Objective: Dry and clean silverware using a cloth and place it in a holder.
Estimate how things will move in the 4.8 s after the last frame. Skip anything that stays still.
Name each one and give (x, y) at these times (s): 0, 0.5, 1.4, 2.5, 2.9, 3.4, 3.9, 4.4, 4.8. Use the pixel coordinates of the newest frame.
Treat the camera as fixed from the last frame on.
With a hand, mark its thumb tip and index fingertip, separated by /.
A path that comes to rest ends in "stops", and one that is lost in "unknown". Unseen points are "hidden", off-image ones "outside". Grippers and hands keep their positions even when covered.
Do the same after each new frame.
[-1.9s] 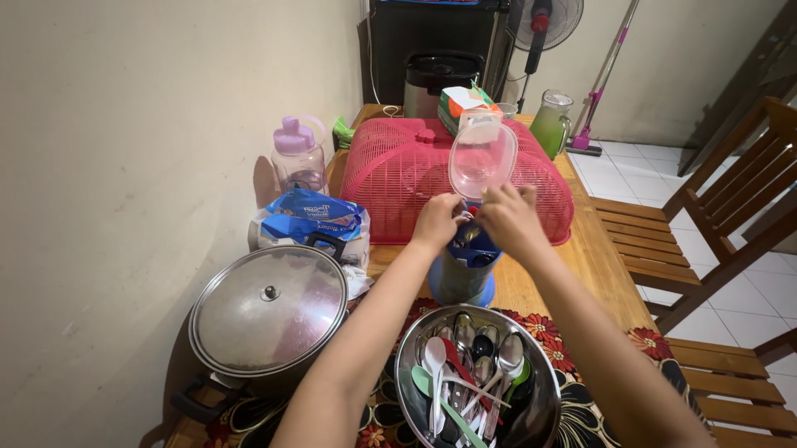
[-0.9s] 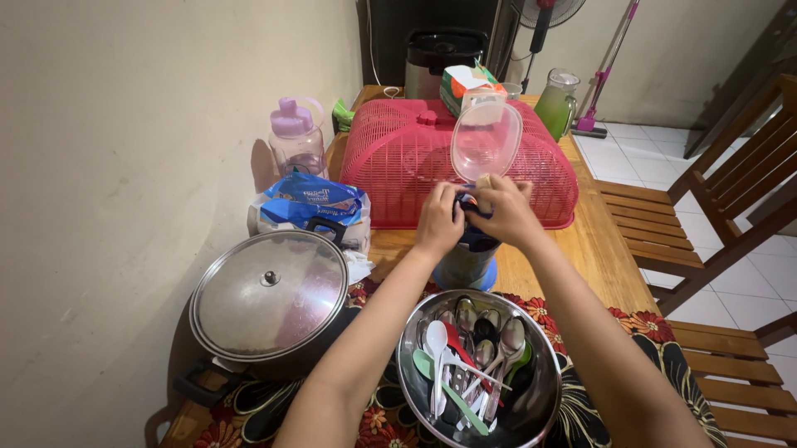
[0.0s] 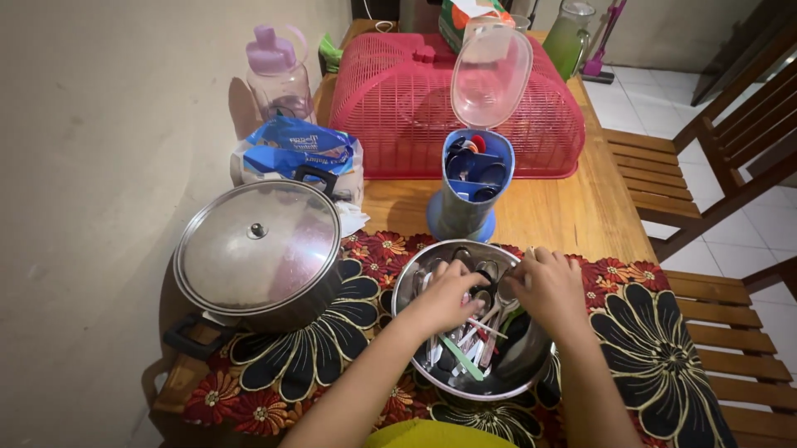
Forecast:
small beige cloth: hidden hidden (566, 254) (530, 251) (482, 268) (489, 261) (476, 264) (495, 259) (487, 257)
metal spoon: (498, 314) (496, 306) (514, 286) (457, 267) stops
left hand: (480, 307)/(485, 290) (479, 322)/(476, 304) (476, 302)/(505, 293) (463, 262)/(472, 258) stops
right hand: (510, 284)/(518, 280) (500, 290)/(510, 273) (541, 238)/(545, 246) (515, 255)/(504, 252) (484, 281)/(478, 270) (491, 274)/(488, 263) (478, 281)/(475, 268) (494, 273)/(494, 266) (488, 273)/(484, 263)

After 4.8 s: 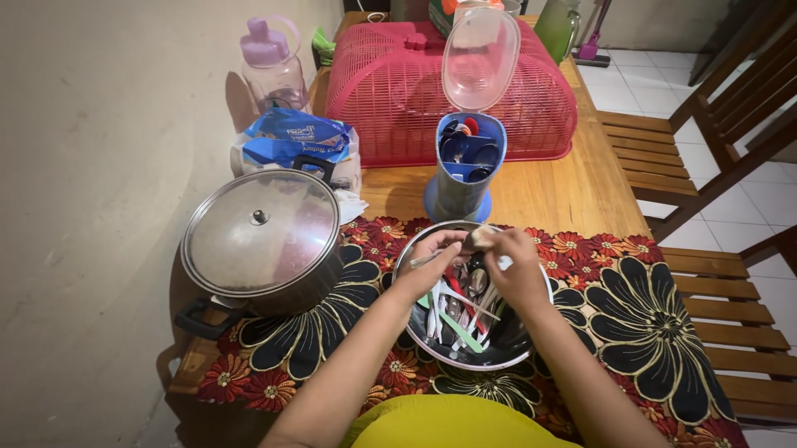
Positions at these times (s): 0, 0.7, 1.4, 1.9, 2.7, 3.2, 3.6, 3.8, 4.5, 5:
left hand: (461, 244)/(469, 233) (461, 248)/(461, 228) (463, 250)/(463, 231) (463, 251)/(466, 236) (463, 257)/(462, 238) (461, 250)/(456, 233) (462, 252)/(460, 236) (460, 251)/(459, 235) (464, 257)/(465, 239) (467, 261)/(466, 240)
right hand: (486, 252)/(482, 242) (473, 257)/(465, 245) (485, 256)/(483, 244) (494, 258)/(492, 249) (479, 256)/(471, 246) (489, 258)/(482, 246) (490, 257)/(485, 247) (484, 264)/(479, 252) (481, 262)/(478, 248) (475, 261)/(470, 252)

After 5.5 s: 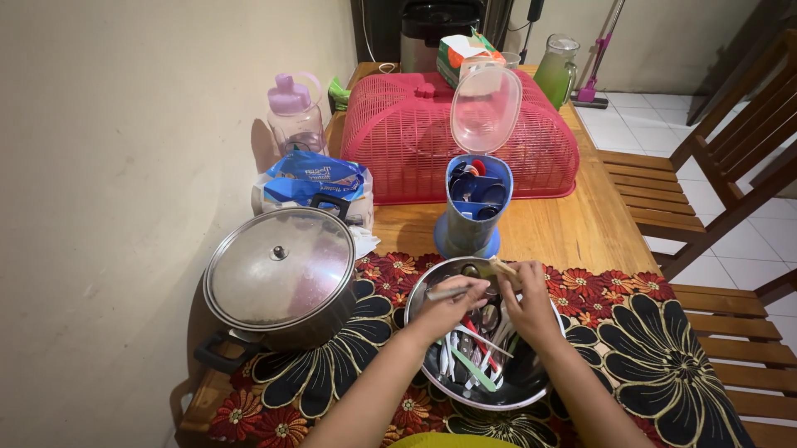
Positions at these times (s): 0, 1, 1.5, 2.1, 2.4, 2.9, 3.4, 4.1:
small beige cloth: (502, 268) (493, 266) (474, 277) (482, 271) (482, 271) (495, 264) (478, 280) (477, 277)
metal spoon: (468, 287) (452, 275) (448, 276) (450, 277) (449, 275) stops
left hand: (483, 288)/(489, 287) (470, 271)/(485, 272) (462, 270)/(469, 261) (468, 274)/(475, 270) (467, 270)/(476, 265) (457, 264)/(466, 261) (466, 265)/(475, 263) (464, 269)/(476, 266)
right hand: (501, 281)/(503, 277) (500, 279)/(495, 269) (484, 292)/(472, 284) (487, 288)/(480, 277) (489, 288)/(481, 278) (499, 280)/(494, 276) (483, 293)/(474, 284) (483, 291)/(475, 279)

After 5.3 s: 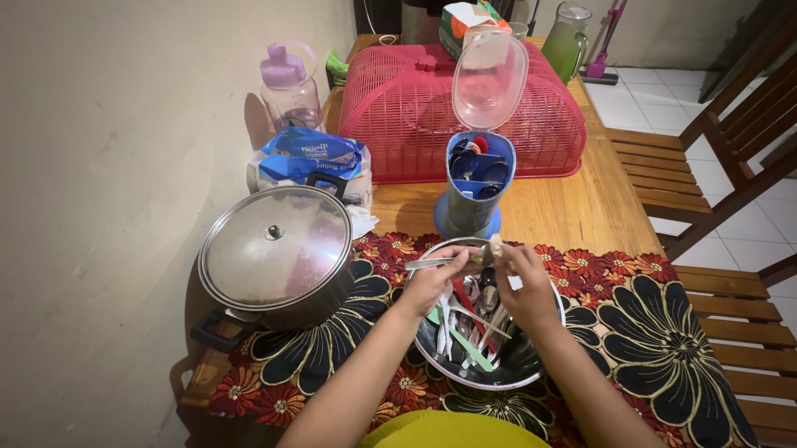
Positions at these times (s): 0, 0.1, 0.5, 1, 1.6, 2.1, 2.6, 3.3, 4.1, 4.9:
small beige cloth: (496, 246) (484, 253) (481, 261) (499, 244) (479, 255) (488, 247) (484, 254) (481, 254) (486, 247) (494, 253)
left hand: (470, 251)/(481, 247) (466, 252)/(479, 249) (469, 248)/(479, 246) (465, 249)/(478, 248) (467, 250)/(477, 247) (466, 253)/(478, 249) (462, 246)/(476, 245) (464, 252)/(474, 249) (471, 259)/(475, 248) (468, 258)/(466, 232)
right hand: (497, 265)/(492, 254) (487, 271)/(481, 259) (482, 277)/(477, 264) (501, 259)/(498, 251) (482, 270)/(477, 260) (490, 264)/(484, 254) (489, 272)/(480, 259) (480, 270)/(478, 260) (486, 264)/(484, 255) (496, 266)/(492, 259)

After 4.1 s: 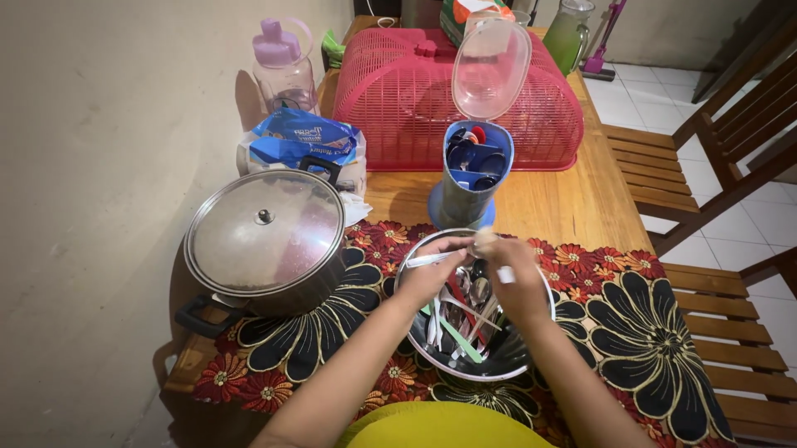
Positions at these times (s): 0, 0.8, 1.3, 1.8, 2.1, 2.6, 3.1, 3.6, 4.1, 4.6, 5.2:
small beige cloth: (484, 239) (492, 245) (482, 247) (484, 254) (483, 254) (478, 250) (491, 246) (481, 251) (480, 246) (509, 231) (501, 234)
metal spoon: (450, 254) (454, 253) (452, 257) (451, 258) (452, 258) (456, 261) (457, 256) (447, 250) (483, 241) (479, 254) (485, 251)
left hand: (469, 251)/(473, 239) (465, 249)/(464, 222) (465, 254)/(463, 227) (466, 256)/(463, 228) (465, 256)/(463, 229) (470, 260)/(468, 233) (468, 254)/(464, 230) (469, 248)/(464, 241) (474, 276)/(482, 261) (478, 264)/(477, 254) (478, 267)/(477, 254)
right hand: (484, 256)/(482, 246) (493, 259)/(489, 252) (484, 263)/(480, 251) (486, 269)/(483, 259) (484, 270)/(482, 257) (483, 266)/(475, 255) (493, 260)/(489, 250) (488, 266)/(478, 253) (489, 260)/(478, 250) (512, 249)/(505, 237) (504, 249)/(499, 240)

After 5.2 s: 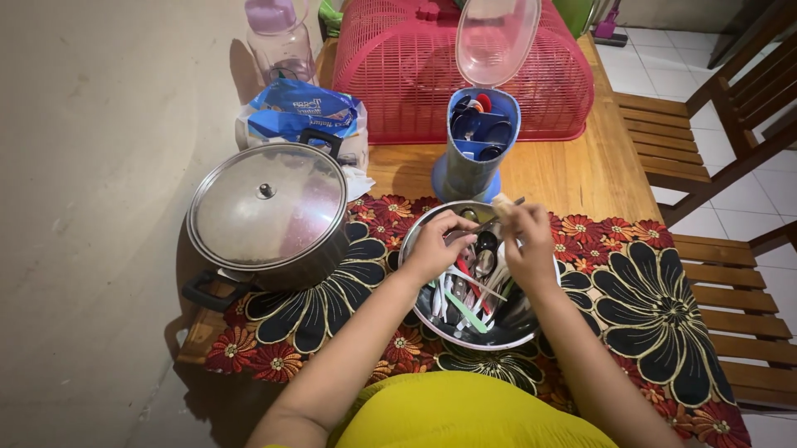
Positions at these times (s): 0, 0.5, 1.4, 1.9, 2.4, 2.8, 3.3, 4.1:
small beige cloth: (502, 205) (477, 222) (504, 209) (492, 213) (482, 219) (501, 206) (482, 221) (502, 204)
metal spoon: (486, 223) (484, 224) (483, 227) (481, 228) (482, 225) (490, 220) (476, 219) (471, 209)
left hand: (479, 239)/(478, 226) (474, 245)/(469, 228) (468, 245)/(470, 228) (473, 249)/(471, 236) (477, 253)/(475, 233) (478, 236)/(483, 224) (463, 222)/(467, 223) (459, 208)/(466, 225)
right hand: (506, 221)/(500, 212) (480, 235)/(475, 227) (503, 226)/(501, 219) (494, 230)/(491, 222) (486, 234)/(483, 228) (499, 222)/(500, 216) (493, 232)/(483, 225) (507, 224)/(491, 214)

